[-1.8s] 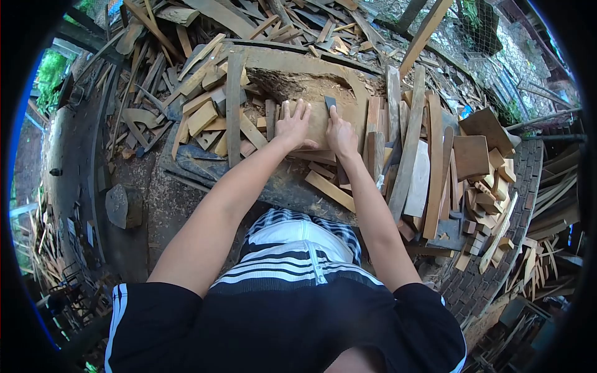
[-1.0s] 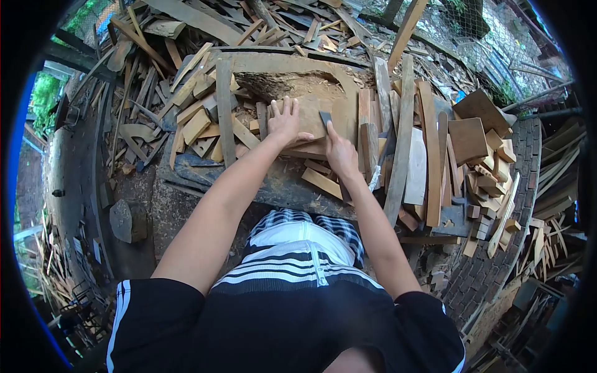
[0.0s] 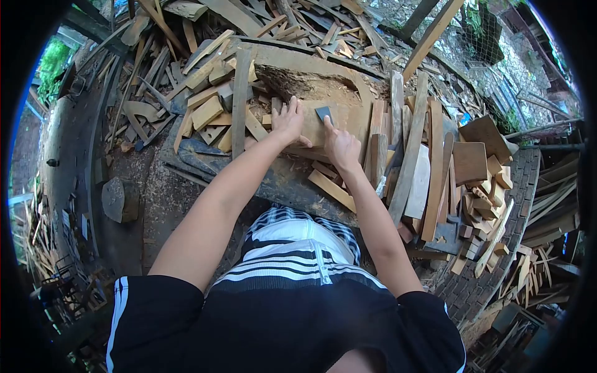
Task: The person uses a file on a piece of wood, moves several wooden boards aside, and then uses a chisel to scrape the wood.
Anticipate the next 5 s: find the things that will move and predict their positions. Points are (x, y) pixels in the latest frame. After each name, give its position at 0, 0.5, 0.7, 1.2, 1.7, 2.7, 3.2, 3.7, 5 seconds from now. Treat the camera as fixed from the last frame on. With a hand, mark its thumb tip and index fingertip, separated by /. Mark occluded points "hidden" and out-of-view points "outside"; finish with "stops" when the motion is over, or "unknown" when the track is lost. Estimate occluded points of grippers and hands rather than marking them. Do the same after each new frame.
flat metal file: (326, 120) (331, 132) (326, 120) (323, 116) (319, 127) (318, 125) (323, 134) (319, 125) (333, 129)
right hand: (332, 137)/(329, 121) (337, 145)/(331, 130) (330, 136)/(326, 122) (325, 132)/(323, 116) (323, 147)/(320, 123) (325, 146)/(320, 123) (330, 149)/(321, 127) (327, 145)/(318, 123) (340, 143)/(329, 123)

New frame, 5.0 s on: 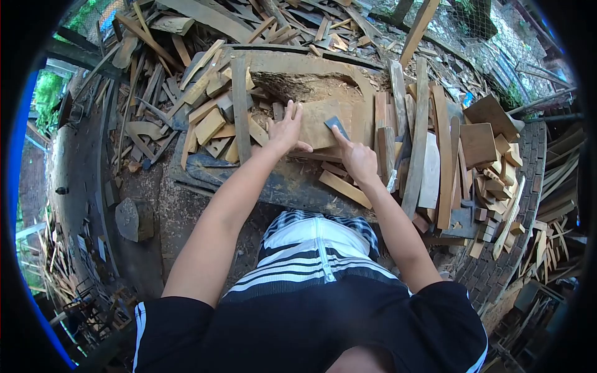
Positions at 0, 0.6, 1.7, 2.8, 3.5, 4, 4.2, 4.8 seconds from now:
flat metal file: (338, 130) (334, 119) (324, 126) (323, 135) (316, 120) (315, 121) (324, 145) (328, 134)
right hand: (347, 143)/(333, 124) (344, 135)/(330, 116) (335, 143)/(321, 125) (333, 149)/(319, 129) (326, 136)/(311, 116) (324, 137)/(309, 116) (334, 161)/(319, 140) (338, 153)/(324, 131)

